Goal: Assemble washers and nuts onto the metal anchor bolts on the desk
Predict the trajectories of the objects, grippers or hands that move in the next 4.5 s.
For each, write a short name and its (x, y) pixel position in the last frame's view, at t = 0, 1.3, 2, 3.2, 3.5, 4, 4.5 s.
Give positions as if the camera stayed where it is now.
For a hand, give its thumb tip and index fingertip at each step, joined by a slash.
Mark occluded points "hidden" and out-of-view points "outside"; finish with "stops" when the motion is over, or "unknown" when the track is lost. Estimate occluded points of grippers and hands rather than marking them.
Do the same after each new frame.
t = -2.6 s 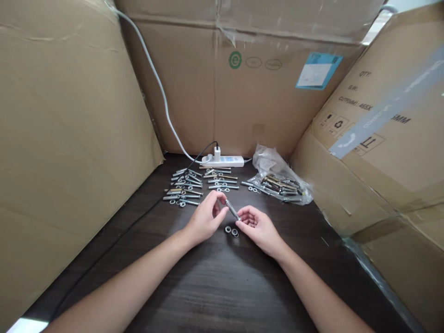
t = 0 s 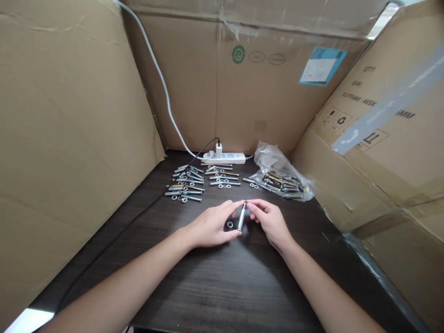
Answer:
sleeved metal anchor bolt: (242, 216) (232, 209) (232, 207) (243, 223) (242, 221) stops
thin spring washer: (237, 230) (237, 230) (238, 230) (247, 211) (246, 208) stops
left hand: (239, 234)/(249, 204) (229, 221)/(236, 198) (228, 219)/(233, 195) (235, 235)/(251, 214) (235, 234)/(250, 209) (235, 232)/(250, 206) (236, 232)/(248, 209)
right hand: (248, 205)/(244, 205) (242, 220)/(237, 217) (241, 233)/(239, 231) (249, 207)/(246, 206) stops

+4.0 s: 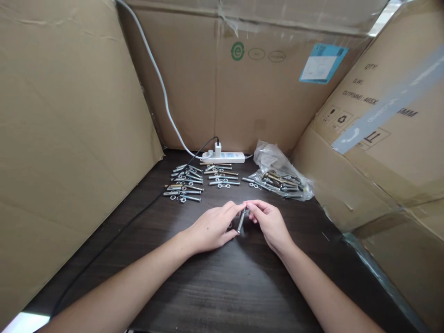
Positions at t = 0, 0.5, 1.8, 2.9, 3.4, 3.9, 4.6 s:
sleeved metal anchor bolt: (241, 220) (243, 220) (227, 198) (242, 220) (244, 219) (242, 224) (240, 227)
silver hex nut: (230, 225) (230, 225) (230, 225) (246, 203) (248, 203) (244, 207) (241, 211)
left hand: (235, 232)/(250, 206) (235, 232)/(247, 209) (227, 212)/(228, 185) (239, 237)/(248, 206) (240, 235)/(248, 211) (237, 240)/(247, 210) (236, 241)/(245, 213)
right hand: (248, 204)/(243, 204) (247, 205)/(242, 205) (232, 228)/(229, 224) (250, 204)/(247, 203) (251, 202)/(247, 203) (246, 207)/(244, 204) (244, 210)/(238, 214)

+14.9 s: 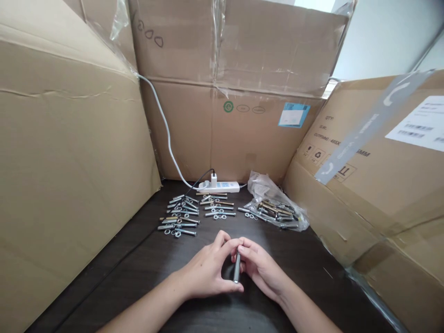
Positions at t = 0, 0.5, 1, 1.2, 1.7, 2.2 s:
sleeved metal anchor bolt: (237, 266) (236, 266) (237, 264) (237, 264) (236, 265) (236, 248)
silver hex nut: (239, 250) (239, 249) (238, 248) (240, 247) (238, 249) (234, 236)
left hand: (243, 295)/(245, 244) (244, 295)/(245, 245) (242, 295)/(244, 246) (244, 294)/(244, 244) (238, 288)/(244, 246) (234, 268)/(236, 234)

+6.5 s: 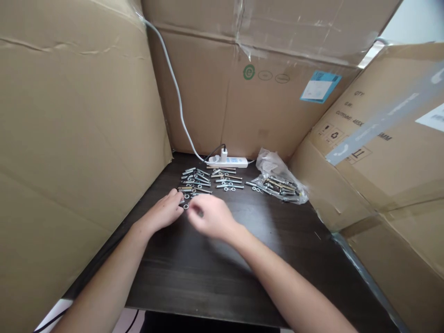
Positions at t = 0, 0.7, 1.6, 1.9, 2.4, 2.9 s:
bare silver bolt: (200, 200) (198, 203) (243, 201) (243, 201) (242, 204) (236, 202)
metal anchor sleeve: hidden (185, 204) (227, 197) (231, 199) stops
left hand: (178, 207)/(182, 205) (188, 208)/(189, 206) (227, 202)/(229, 202) (232, 203)/(233, 201) (234, 206)/(236, 203) (232, 203)/(235, 203)
right hand: (191, 210)/(191, 210) (205, 204)/(201, 203) (251, 206)/(247, 205) (251, 204)/(247, 203) (248, 206)/(244, 205) (243, 213)/(234, 199)

